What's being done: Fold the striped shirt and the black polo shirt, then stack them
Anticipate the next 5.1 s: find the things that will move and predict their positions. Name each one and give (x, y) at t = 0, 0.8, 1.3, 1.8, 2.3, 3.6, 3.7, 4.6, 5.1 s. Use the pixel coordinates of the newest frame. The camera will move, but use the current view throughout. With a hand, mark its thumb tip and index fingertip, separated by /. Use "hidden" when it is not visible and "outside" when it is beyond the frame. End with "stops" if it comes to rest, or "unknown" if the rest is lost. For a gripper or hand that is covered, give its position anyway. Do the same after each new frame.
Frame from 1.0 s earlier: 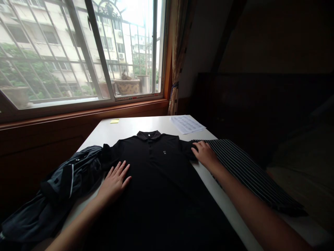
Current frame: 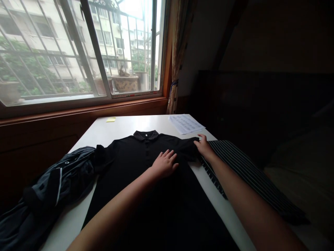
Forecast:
left hand: (178, 166)/(177, 155) (195, 176)/(202, 167) (188, 164)/(189, 156) (176, 181)/(179, 167) (138, 145)/(135, 140) (145, 168)/(144, 156) (145, 169)/(144, 157) (114, 216)/(121, 196) (127, 161)/(125, 154)
right hand: (195, 141)/(198, 135) (198, 142)/(198, 140) (192, 142)/(190, 139) (174, 146)/(174, 140) (161, 142)/(162, 136) (153, 158)/(155, 149) (154, 156)/(156, 148) (190, 189)/(185, 176) (167, 155)/(167, 150)

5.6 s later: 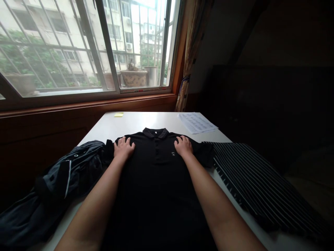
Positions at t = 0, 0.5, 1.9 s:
black polo shirt: (156, 183) (155, 182) (155, 175)
left hand: (133, 142)/(129, 138) (133, 137)/(129, 133) (134, 130)/(131, 126)
right hand: (176, 141)/(177, 137) (175, 137)/(177, 133) (172, 129)/(175, 127)

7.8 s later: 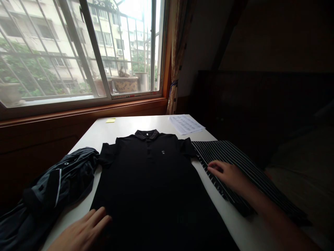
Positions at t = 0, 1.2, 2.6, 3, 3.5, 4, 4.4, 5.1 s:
black polo shirt: (151, 183) (151, 172) (149, 175) stops
right hand: (209, 168)/(208, 168) (189, 134)/(191, 128) (189, 161)/(185, 157) (192, 160)/(188, 159) (190, 162)/(185, 160) (184, 165)/(182, 162) (186, 165)/(183, 164) (185, 167)/(180, 163)

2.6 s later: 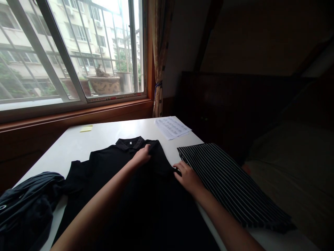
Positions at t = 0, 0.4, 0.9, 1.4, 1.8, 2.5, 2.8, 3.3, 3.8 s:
left hand: (149, 156)/(150, 146) (150, 156)/(152, 146) (165, 153)/(165, 145) (164, 151)/(164, 143) (164, 150)/(164, 143) (155, 147)/(156, 143) (158, 149)/(157, 143) (157, 146)/(157, 138) (162, 153)/(163, 145)
right hand: (177, 172)/(172, 168) (180, 170)/(175, 170) (178, 173)/(172, 172) (172, 178)/(169, 175) (174, 178)/(171, 178) (173, 182)/(167, 177) (173, 182)/(168, 179) (174, 181)/(169, 178) (172, 182)/(167, 169)

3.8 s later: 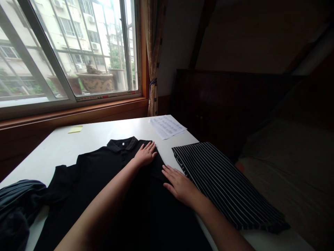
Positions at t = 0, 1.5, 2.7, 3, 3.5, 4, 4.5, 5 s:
black polo shirt: (123, 194) (124, 193) (125, 199) stops
left hand: (156, 154)/(157, 145) (160, 151)/(160, 142) (169, 165)/(166, 153) (183, 186)/(180, 168) (172, 186)/(173, 171) (158, 169)/(160, 159) (159, 170)/(162, 161) (161, 167)/(162, 156)
right hand: (165, 185)/(161, 171) (170, 182)/(164, 179) (182, 168)/(177, 168) (185, 165)/(180, 164) (184, 165)/(180, 165) (174, 174)/(170, 173) (177, 174)/(169, 174) (176, 176)/(168, 176)

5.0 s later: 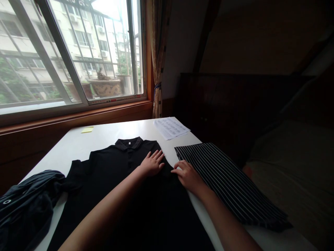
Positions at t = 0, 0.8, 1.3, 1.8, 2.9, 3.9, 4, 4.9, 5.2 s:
left hand: (164, 164)/(165, 155) (163, 157)/(162, 149) (163, 163)/(163, 154) (160, 150)/(159, 145) (163, 153)/(161, 144) (162, 150)/(161, 143) (162, 150)/(161, 143) (157, 142)/(155, 136) (168, 161)/(170, 155)
right hand: (178, 173)/(170, 172) (177, 178)/(169, 177) (177, 178)/(169, 177) (177, 175)/(170, 173) (174, 177)/(167, 170) (173, 180)/(166, 175) (173, 179)/(166, 175) (174, 181)/(167, 176) (183, 167)/(179, 167)

